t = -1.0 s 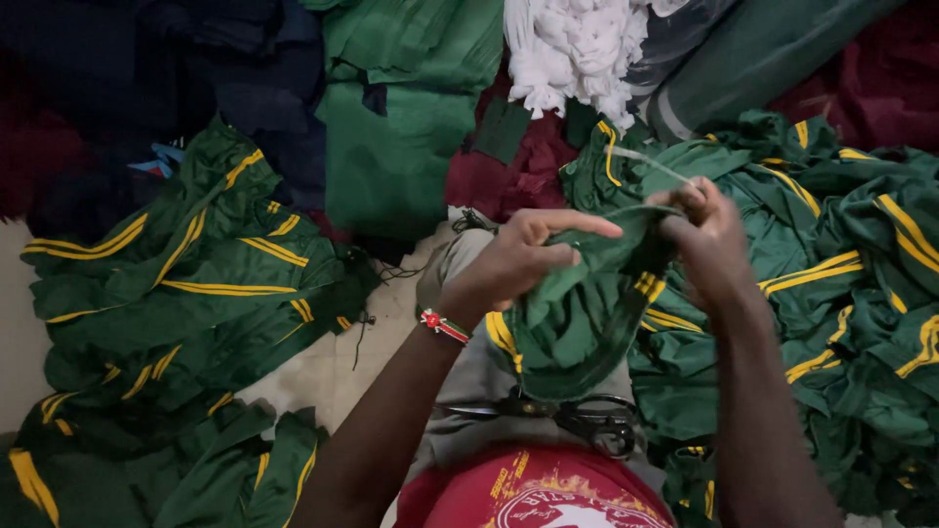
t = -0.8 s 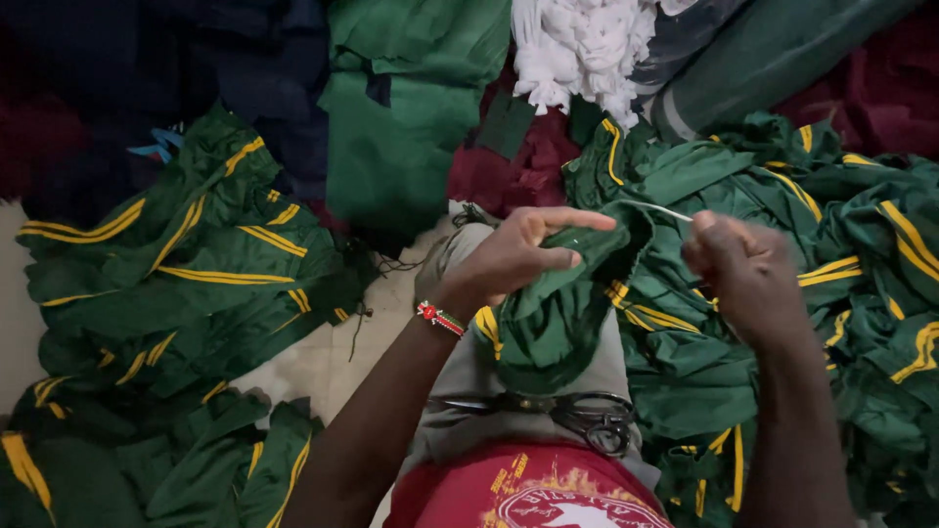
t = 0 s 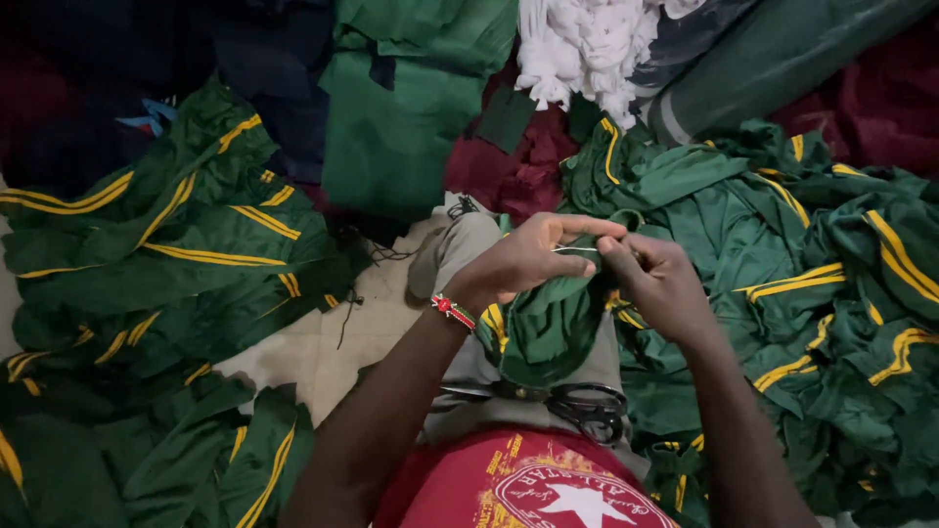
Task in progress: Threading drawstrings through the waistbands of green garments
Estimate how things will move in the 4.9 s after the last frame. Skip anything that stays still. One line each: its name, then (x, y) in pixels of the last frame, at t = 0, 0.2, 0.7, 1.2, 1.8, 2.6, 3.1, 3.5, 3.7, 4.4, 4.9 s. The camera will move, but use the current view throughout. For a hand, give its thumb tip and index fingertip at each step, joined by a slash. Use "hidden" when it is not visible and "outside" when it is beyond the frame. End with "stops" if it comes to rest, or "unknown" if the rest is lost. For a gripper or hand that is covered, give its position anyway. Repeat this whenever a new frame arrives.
green garment with yellow stripes: (555, 315) (553, 309) (550, 313) (546, 317) (563, 284) (575, 284) (585, 280) (583, 279) (587, 280) (572, 287) (573, 289)
thin metal threading needle: (582, 248) (604, 246) (605, 248) hidden hidden hidden hidden hidden hidden hidden hidden
left hand: (597, 269)/(621, 229) (571, 272)/(612, 232) (577, 279)/(615, 239) (586, 264)/(605, 225) (535, 243)/(555, 220) (571, 242)/(588, 242) (597, 201)/(554, 245) (582, 209)/(588, 222) (582, 227)/(580, 220) (571, 244)/(566, 234) (539, 254)/(558, 245)
right hand: (611, 241)/(626, 275) (640, 233)/(666, 270) (635, 235)/(670, 272) (578, 250)/(578, 234) (631, 212)/(621, 229) (623, 228)/(626, 242) (655, 208)/(626, 236) (612, 239)/(628, 209) (611, 229)/(623, 225) (597, 231)/(599, 225) (626, 235)/(618, 237)

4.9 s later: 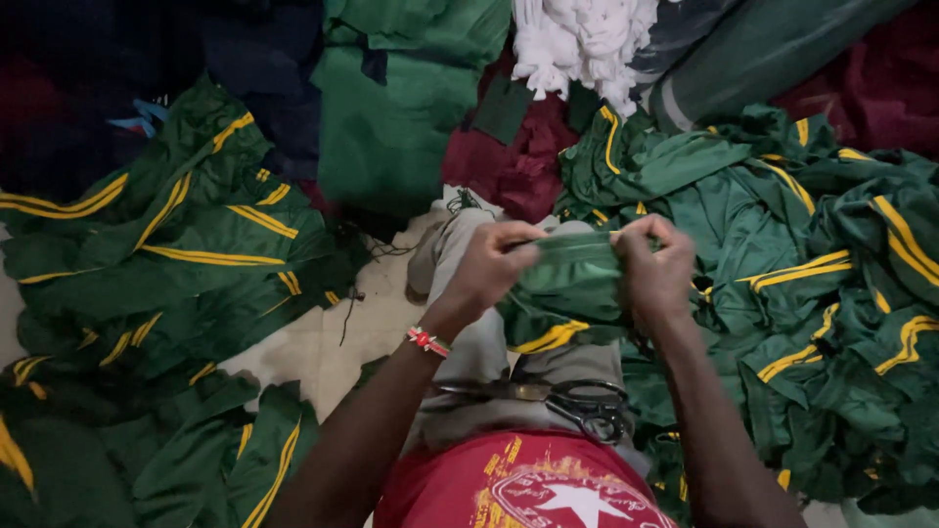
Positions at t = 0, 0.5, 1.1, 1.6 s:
left hand: (534, 252)/(553, 243) (561, 253)/(584, 235) (579, 240)/(586, 229) (595, 226)/(570, 252)
right hand: (622, 231)/(615, 233) (583, 248)/(592, 248) (582, 229)/(596, 240) (637, 232)/(616, 251)

